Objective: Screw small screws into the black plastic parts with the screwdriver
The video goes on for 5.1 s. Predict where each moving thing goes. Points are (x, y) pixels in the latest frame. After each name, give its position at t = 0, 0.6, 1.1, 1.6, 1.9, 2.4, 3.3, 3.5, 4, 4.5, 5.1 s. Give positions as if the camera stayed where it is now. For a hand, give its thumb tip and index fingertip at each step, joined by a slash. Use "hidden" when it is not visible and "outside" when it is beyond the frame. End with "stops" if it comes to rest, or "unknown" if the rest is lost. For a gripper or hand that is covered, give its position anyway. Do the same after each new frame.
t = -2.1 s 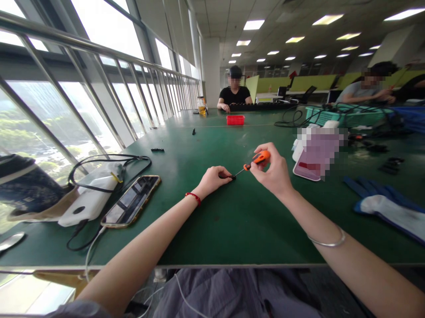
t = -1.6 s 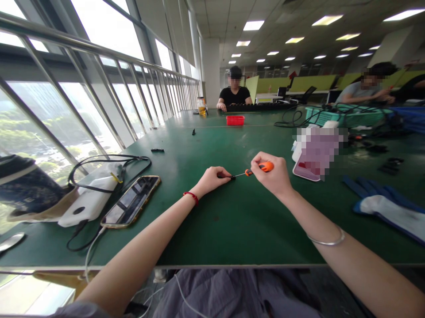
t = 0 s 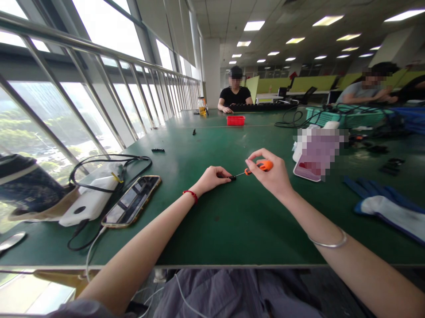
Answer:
orange and black screwdriver: (256, 169) (256, 163) (257, 168) (251, 173) (245, 165) (242, 164) (258, 164) (256, 167) (254, 165) (254, 167) (258, 165)
right hand: (249, 163)/(253, 162) (248, 164)/(255, 152) (250, 161)/(254, 158) (248, 164)/(250, 171) (249, 165)/(241, 164) (244, 168)/(241, 164) (258, 158)/(259, 164) (255, 161)/(257, 167) (252, 160)/(253, 166) (252, 162)/(253, 167) (256, 160)/(257, 166)

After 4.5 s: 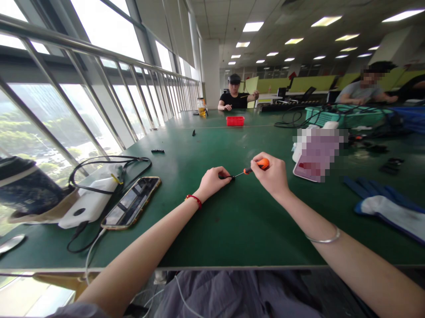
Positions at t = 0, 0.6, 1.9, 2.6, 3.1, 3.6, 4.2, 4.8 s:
orange and black screwdriver: (254, 168) (258, 165) (249, 173) (250, 173) (250, 174) (247, 175) (249, 171) (248, 175)
right hand: (252, 162)/(253, 168) (256, 160)/(257, 167) (246, 169)/(248, 173) (248, 168)/(250, 174) (243, 168)/(246, 166) (240, 173)/(243, 164) (243, 174)/(248, 152) (241, 173)/(243, 163)

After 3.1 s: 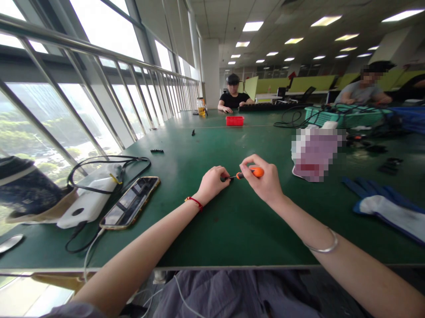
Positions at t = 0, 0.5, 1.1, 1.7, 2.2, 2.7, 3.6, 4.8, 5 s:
orange and black screwdriver: (248, 174) (246, 175) (247, 171) (246, 175) (243, 167) (247, 170) (245, 177) (252, 174) (252, 173)
right hand: (242, 168)/(245, 166) (239, 173)/(242, 164) (241, 174)/(247, 151) (240, 173)/(241, 163) (239, 174)/(242, 155) (238, 174)/(244, 154) (237, 174)/(243, 157) (249, 169)/(250, 176) (247, 169)/(249, 174)

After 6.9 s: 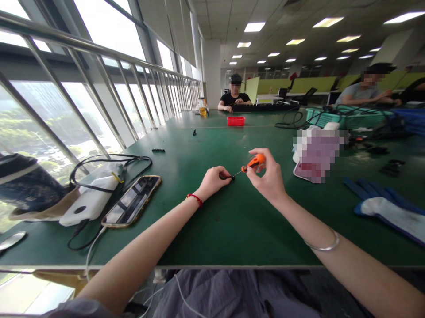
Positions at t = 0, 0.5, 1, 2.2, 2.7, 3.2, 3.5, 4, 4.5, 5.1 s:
orange and black screwdriver: (251, 164) (252, 168) (249, 170) (244, 174) (244, 174) (244, 174) (243, 174) (248, 170) (245, 179) (243, 180)
left hand: (230, 180)/(229, 179) (230, 180)/(229, 180) (230, 179)/(230, 178) (232, 181)/(233, 180) (232, 181)/(232, 180) (232, 180)/(233, 179) (232, 179)/(233, 180) (233, 174)/(232, 175) stops
right hand: (247, 168)/(249, 156) (246, 169)/(246, 162) (243, 173)/(242, 173) (239, 179)/(238, 179) (239, 180)/(238, 179) (238, 180)/(237, 178) (239, 180)/(238, 179) (240, 174)/(240, 173) (241, 182)/(240, 182) (245, 184)/(238, 183)

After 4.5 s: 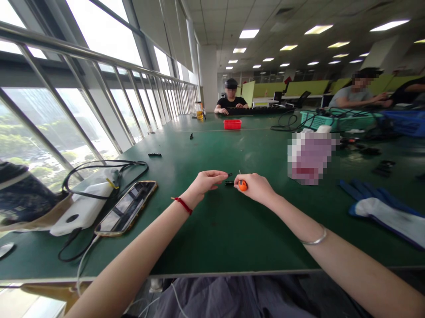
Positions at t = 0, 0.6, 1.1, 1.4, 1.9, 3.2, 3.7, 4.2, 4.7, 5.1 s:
orange and black screwdriver: (241, 183) (240, 184) (239, 180) (242, 172) (243, 173) stops
right hand: (238, 186)/(236, 186) (241, 187)/(234, 186) (238, 183)/(234, 183) (232, 173)/(236, 174) (232, 176)/(235, 176) (232, 175)/(235, 178) stops

